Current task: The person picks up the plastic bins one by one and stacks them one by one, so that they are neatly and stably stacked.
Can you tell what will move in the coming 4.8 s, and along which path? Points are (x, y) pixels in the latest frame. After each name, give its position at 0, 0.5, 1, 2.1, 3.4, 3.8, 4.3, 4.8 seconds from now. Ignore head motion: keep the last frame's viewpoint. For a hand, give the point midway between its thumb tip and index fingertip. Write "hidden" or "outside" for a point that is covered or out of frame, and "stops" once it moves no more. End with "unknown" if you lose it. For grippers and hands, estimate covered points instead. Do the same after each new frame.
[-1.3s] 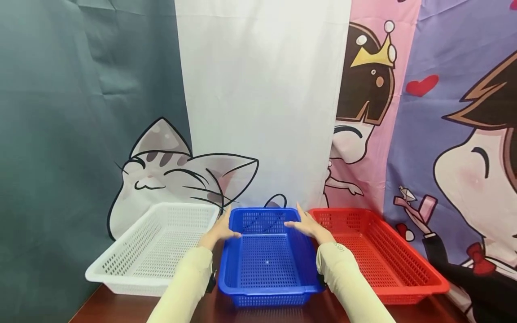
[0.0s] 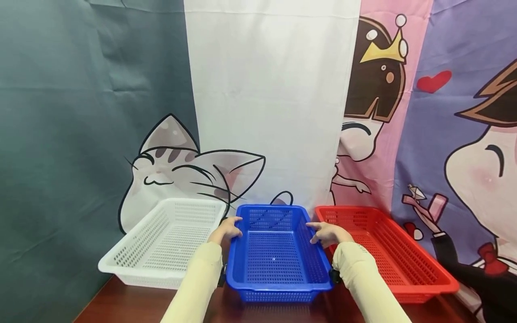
blue plastic bin: (275, 254) (275, 245) (268, 233) (225, 208) (174, 207) (167, 209) (168, 210) (170, 218)
left hand: (239, 228) (239, 221) (231, 209) (186, 182) (141, 171) (139, 170) (141, 173) (134, 179)
right hand: (310, 236) (310, 230) (303, 218) (265, 188) (222, 194) (217, 200) (216, 201) (211, 206)

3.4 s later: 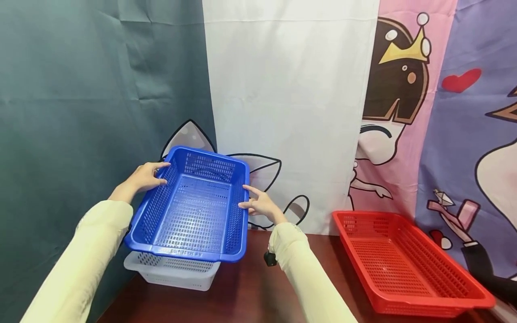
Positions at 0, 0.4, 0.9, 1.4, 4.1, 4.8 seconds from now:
blue plastic bin: (194, 207) (187, 209) (188, 210) (190, 217) (191, 246) (189, 249)
left hand: (164, 173) (162, 172) (164, 175) (158, 180) (160, 220) (181, 197)
right hand: (239, 196) (234, 202) (233, 203) (228, 207) (227, 229) (245, 206)

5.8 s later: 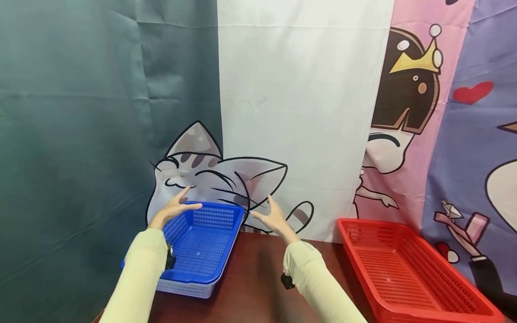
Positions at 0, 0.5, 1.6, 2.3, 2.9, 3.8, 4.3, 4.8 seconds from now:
blue plastic bin: (195, 249) (195, 249) (193, 247) (199, 244) (214, 242) (247, 247) (260, 248) (272, 252)
white plastic bin: (185, 289) (185, 289) (178, 288) (185, 285) (203, 283) (239, 293) (257, 295) (271, 299)
left hand: (193, 196) (158, 213) (154, 235) (160, 233) (175, 230) (206, 238) (219, 241) (230, 245)
right hand: (260, 204) (238, 222) (229, 239) (237, 235) (255, 231) (287, 237) (301, 237) (313, 243)

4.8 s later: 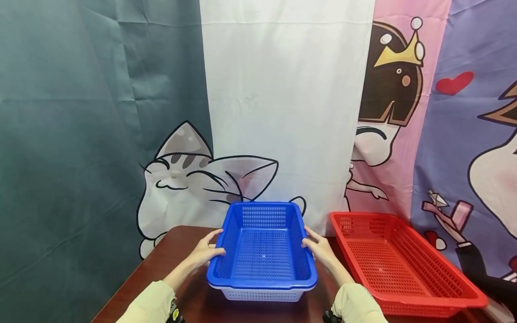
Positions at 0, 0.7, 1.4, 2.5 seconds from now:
left hand: (222, 243) (231, 246) (232, 242) (267, 210)
right hand: (304, 237) (313, 243) (312, 244) (351, 222)

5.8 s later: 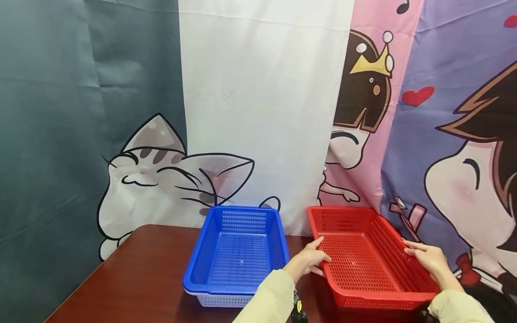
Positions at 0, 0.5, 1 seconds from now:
red plastic bin: (364, 257) (356, 243) hidden
left hand: (327, 250) (316, 232) unknown
right hand: (407, 246) (397, 231) unknown

